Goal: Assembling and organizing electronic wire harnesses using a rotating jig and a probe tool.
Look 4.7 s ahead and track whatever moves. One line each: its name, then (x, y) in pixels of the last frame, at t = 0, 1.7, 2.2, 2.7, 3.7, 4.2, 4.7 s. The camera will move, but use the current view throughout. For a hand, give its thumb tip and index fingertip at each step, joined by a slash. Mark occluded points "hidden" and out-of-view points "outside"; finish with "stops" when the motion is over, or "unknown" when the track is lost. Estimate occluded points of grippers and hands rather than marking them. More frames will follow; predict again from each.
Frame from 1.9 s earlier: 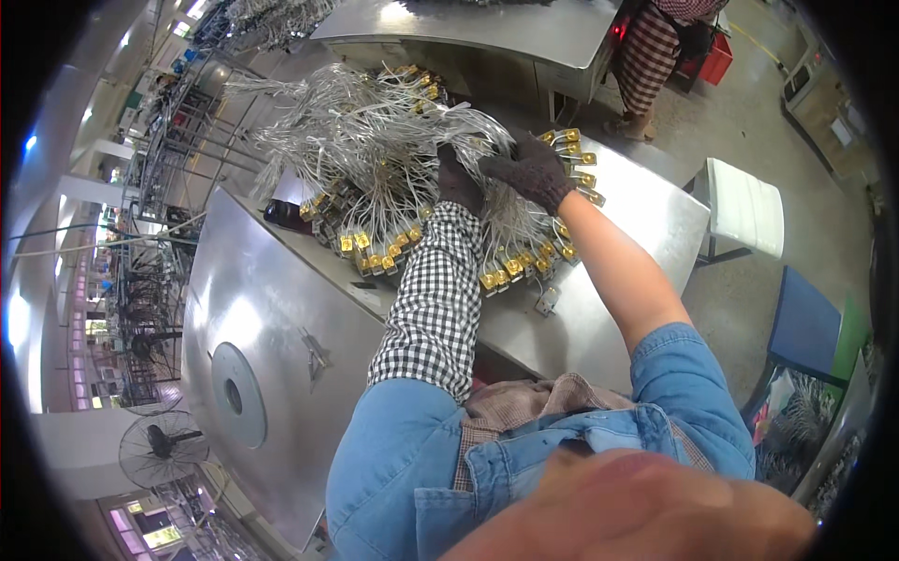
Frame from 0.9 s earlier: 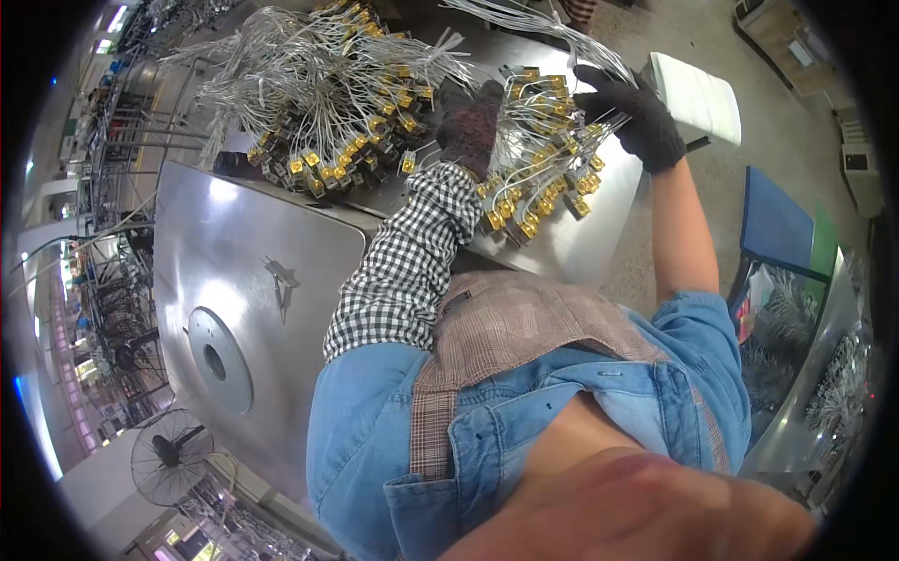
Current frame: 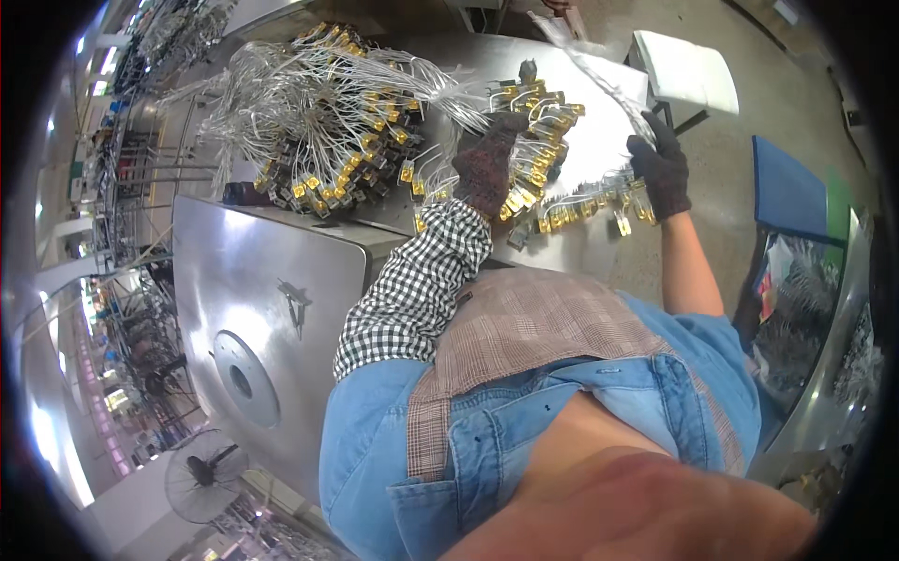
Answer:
wire bundle with brass terminals: (628, 175) hidden (285, 150) (239, 209) (242, 248) stops
wire bundle with brass terminals: (499, 140) (224, 475) (279, 488) (360, 505) (302, 497) (255, 456) (253, 479)
left hand: (502, 141)/(519, 119) (119, 415)/(111, 369) (231, 496)/(227, 496) (311, 525)/(305, 525) (247, 463)/(232, 455) (204, 394)/(203, 406) (195, 431)/(191, 429)

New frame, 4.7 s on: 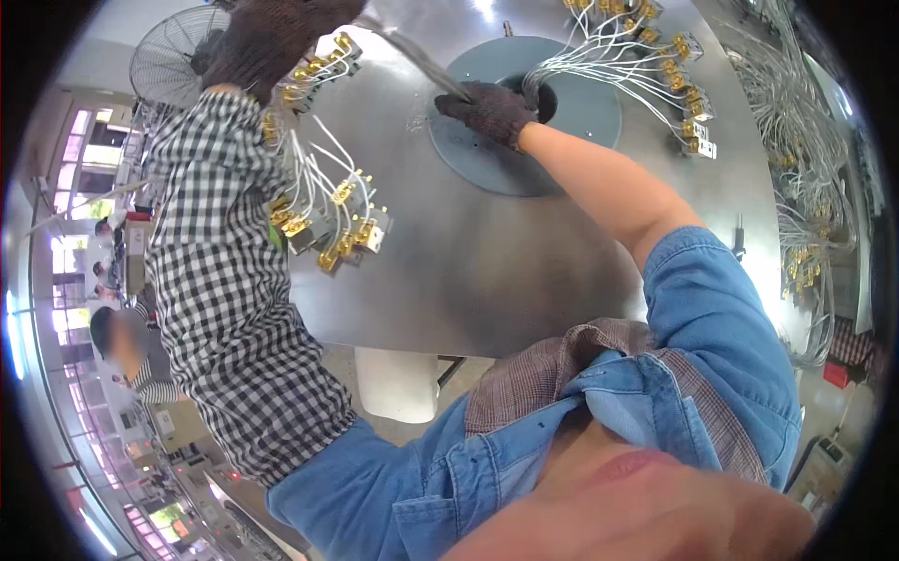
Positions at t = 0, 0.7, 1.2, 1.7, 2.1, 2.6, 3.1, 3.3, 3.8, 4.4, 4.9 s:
wire bundle with brass terminals: (309, 140) (405, 159) (426, 67) (470, 88) (502, 120) stops
wire bundle with brass terminals: hidden hidden hidden (780, 363) (790, 368) (814, 456) (815, 443) (815, 443) (814, 451) (804, 443) (811, 448)
left hand: (350, 7)/(341, 1) (478, 54)/(463, 47) (500, 95)/(487, 81) (514, 46)/(514, 21) (818, 287)/(829, 280) (814, 421)/(824, 409) (811, 434)/(808, 423) (807, 442)/(803, 431) (795, 459)/(793, 453) (779, 442)/(783, 434) (790, 450)/(822, 445)
right hand: (439, 106)/(460, 110) (479, 109)/(476, 104) (752, 160)/(748, 113) (829, 366)/(832, 359) (821, 358)/(826, 355) (832, 452)/(837, 450) (831, 447)/(837, 445) (821, 441)/(834, 441) (829, 466)/(826, 444) (814, 462)/(819, 442) (808, 460)/(815, 443)

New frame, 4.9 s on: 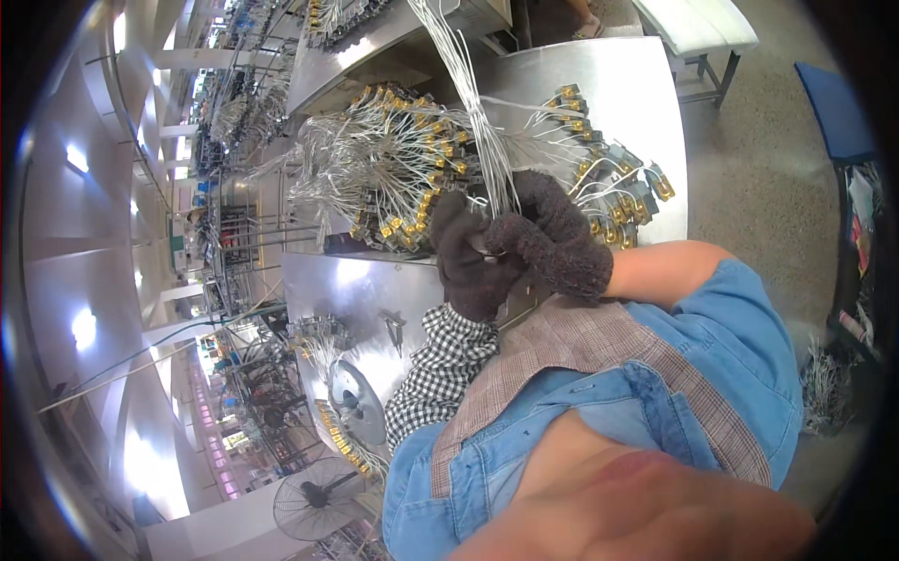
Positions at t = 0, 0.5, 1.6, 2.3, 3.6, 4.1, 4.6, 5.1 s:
wire bundle with brass terminals: (347, 432) (347, 432) (347, 432) (347, 432) (347, 432) (354, 443) (343, 421) (332, 398)
wire bundle with brass terminals: (506, 203) (517, 218) (562, 243) (593, 228) (348, 493) (384, 528) (412, 537) (343, 486)
left hand: (526, 240)/(483, 192) (549, 234)/(542, 185) (570, 274)/(589, 251) (603, 246)/(604, 236) (302, 466)/(287, 455) (354, 548)/(348, 545) (373, 542)/(370, 544) (320, 469)/(321, 468)
right hand: (504, 227)/(494, 201) (519, 246)/(510, 210) (543, 147)/(530, 137) (493, 15)/(489, 16) unknown

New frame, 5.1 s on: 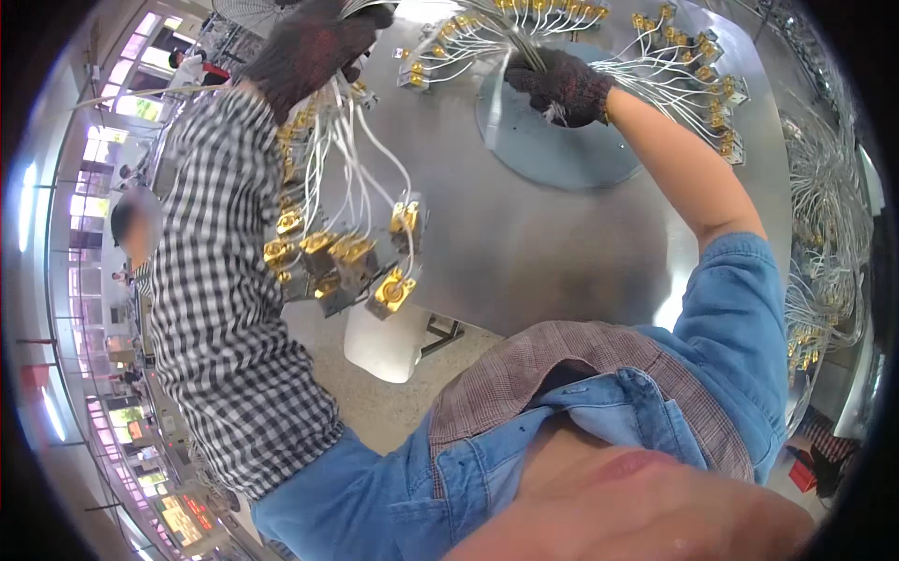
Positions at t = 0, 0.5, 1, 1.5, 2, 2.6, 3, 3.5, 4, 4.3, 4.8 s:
wire bundle with brass terminals: (667, 77) (667, 77) (667, 77) (667, 77) (667, 77) (667, 77) (667, 77) (700, 110) (679, 86) (639, 104) (639, 104)
wire bundle with brass terminals: (344, 126) (400, 76) (436, 124) (435, 177) (450, 187) (479, 206) stops
wire bundle with brass terminals: (735, 431) (735, 431) (735, 431) (735, 431) (741, 445) (719, 484) (752, 534) (738, 526) (793, 459) (798, 385) (751, 238)
left hand: (378, 20)/(376, 20) outside (474, 66)/(460, 45) (458, 111)/(448, 76) (620, 134)/(614, 72) (735, 289)/(738, 252) (634, 169)/(637, 128) (643, 106)/(634, 70) (623, 87)/(617, 40) (591, 154)/(600, 127) (567, 178)/(570, 149)
right hand: (508, 86)/(502, 73) (527, 59)/(524, 63) (545, 103)/(550, 96) unknown

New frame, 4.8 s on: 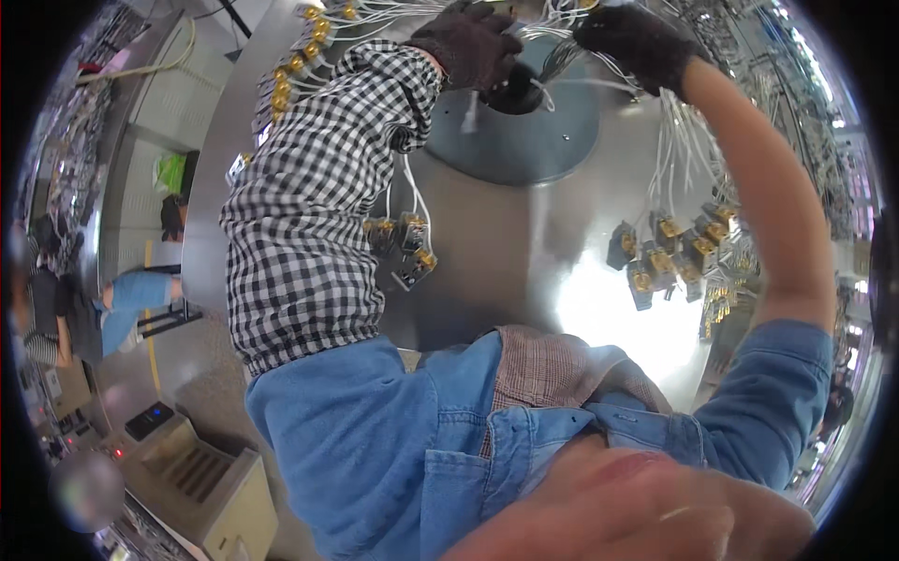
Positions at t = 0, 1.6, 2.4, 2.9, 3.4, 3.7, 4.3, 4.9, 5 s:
white padded stool: hidden (283, 333) (326, 350) (369, 360) (372, 373) (371, 379) (382, 372) (371, 352) (375, 354)
left hand: (507, 73)/(510, 54) (332, 331)/(320, 330) (361, 336)/(359, 333) (426, 349)/(435, 342) (396, 349)/(394, 336) (392, 346)/(391, 332) (376, 335)/(381, 323) (364, 331)/(364, 316) (367, 333)/(369, 319)
right hand: (608, 42)/(586, 35) (401, 325)/(358, 308) (382, 331)/(348, 314) (372, 328)/(355, 304) unknown

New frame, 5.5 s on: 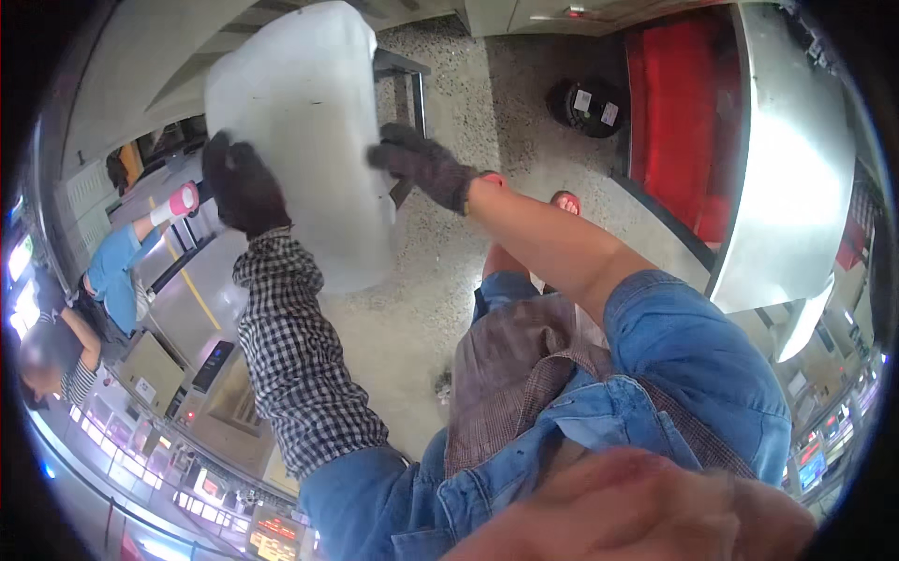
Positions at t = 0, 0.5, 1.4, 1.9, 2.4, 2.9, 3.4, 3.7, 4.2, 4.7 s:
white padded stool: (302, 147) (338, 134) (427, 59) (427, 59) (427, 59) (427, 59) (427, 59) (427, 59) (359, 144) (373, 150)
left hand: (246, 157)/(237, 139) (258, 175)/(260, 174) (295, 56)/(201, 7) unknown
right hand: (385, 172)/(380, 143) (391, 134)/(387, 126) (715, 177)/(747, 147) (711, 186)/(737, 153) (705, 189)/(729, 159) (702, 182)/(724, 152) (718, 178)/(738, 154) (740, 131)/(750, 112) (414, 144)/(447, 131) (433, 176)/(439, 182)

